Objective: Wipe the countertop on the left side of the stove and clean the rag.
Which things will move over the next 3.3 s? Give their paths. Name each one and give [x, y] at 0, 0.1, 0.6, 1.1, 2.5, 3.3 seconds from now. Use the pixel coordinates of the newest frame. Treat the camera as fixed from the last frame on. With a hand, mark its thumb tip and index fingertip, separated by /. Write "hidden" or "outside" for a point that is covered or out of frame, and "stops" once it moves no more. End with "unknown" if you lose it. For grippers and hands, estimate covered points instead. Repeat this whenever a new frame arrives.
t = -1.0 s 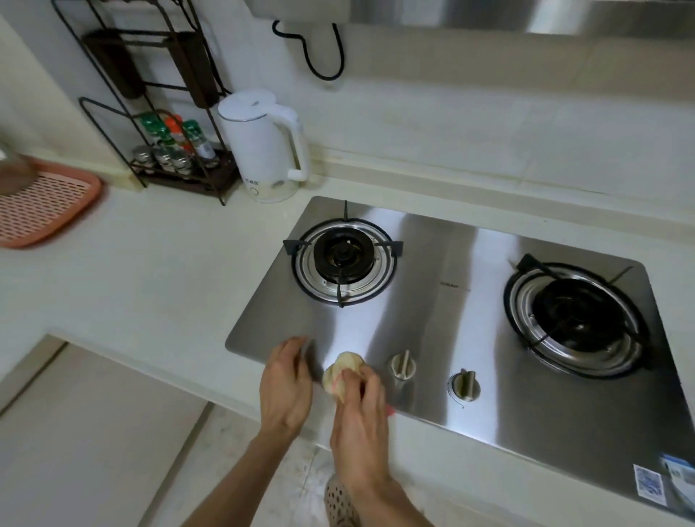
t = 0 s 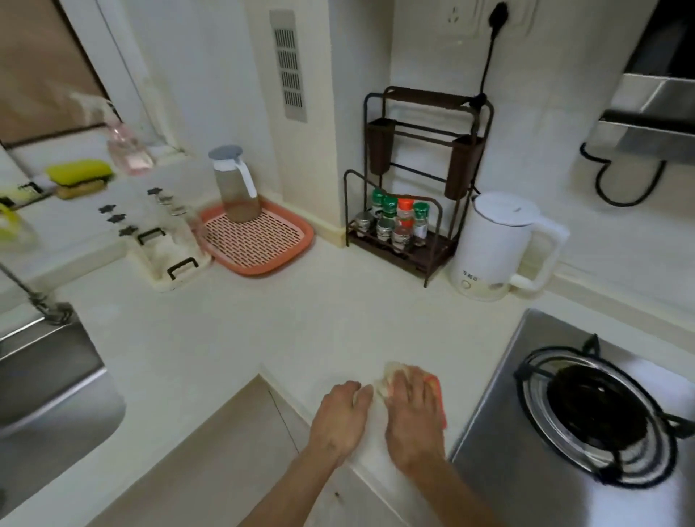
beige rag with pink edging: [406, 386] [410, 364] [356, 295] [194, 335] outside outside
left hand: [368, 384]/[369, 403] [348, 368]/[347, 386] [251, 334]/[249, 345] [139, 354]/[144, 353] outside outside
right hand: [403, 406]/[400, 374] [412, 387]/[421, 357] [353, 308]/[365, 293] [207, 357]/[195, 335] outside outside

